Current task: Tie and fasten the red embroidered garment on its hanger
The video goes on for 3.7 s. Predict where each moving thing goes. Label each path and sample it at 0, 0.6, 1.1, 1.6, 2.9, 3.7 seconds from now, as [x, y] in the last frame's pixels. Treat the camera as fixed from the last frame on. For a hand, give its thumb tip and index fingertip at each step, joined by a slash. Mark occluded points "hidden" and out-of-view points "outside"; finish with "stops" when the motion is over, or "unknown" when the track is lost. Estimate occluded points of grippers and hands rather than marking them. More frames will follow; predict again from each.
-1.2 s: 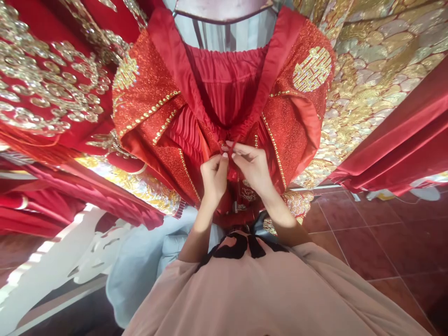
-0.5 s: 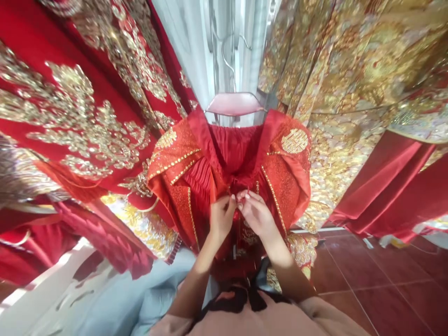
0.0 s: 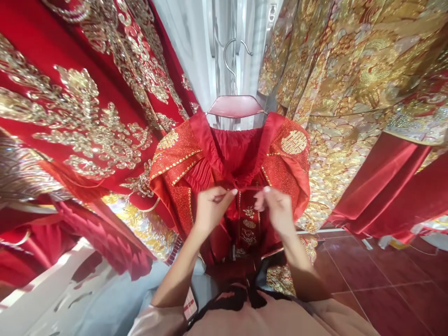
left hand: [232, 190]/[222, 206] [200, 175]/[204, 176] [229, 163]/[224, 170] [240, 176]/[230, 180] [221, 161]/[215, 167] [158, 131]/[162, 152]
right hand: [266, 186]/[259, 198] [267, 157]/[260, 165] [242, 182]/[254, 190] [240, 173]/[229, 168] [248, 161]/[251, 164] [311, 144]/[306, 132]

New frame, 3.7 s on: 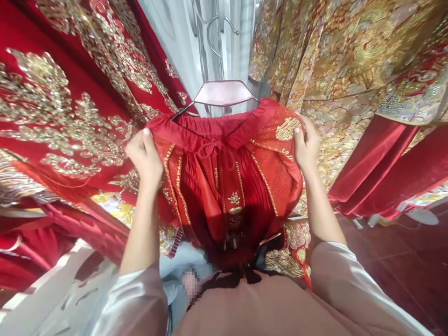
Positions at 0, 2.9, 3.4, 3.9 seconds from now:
red pleated drawstring garment on pink hanger: [225, 173] [217, 184] stops
red jacket with gold embroidery: [288, 252] [194, 244] [164, 174] [136, 111]
left hand: [142, 125]/[149, 147] [163, 217]/[157, 227] unknown
right hand: [302, 130]/[298, 118] [147, 191]/[136, 194] [155, 122]/[172, 132] [144, 86]/[121, 34]

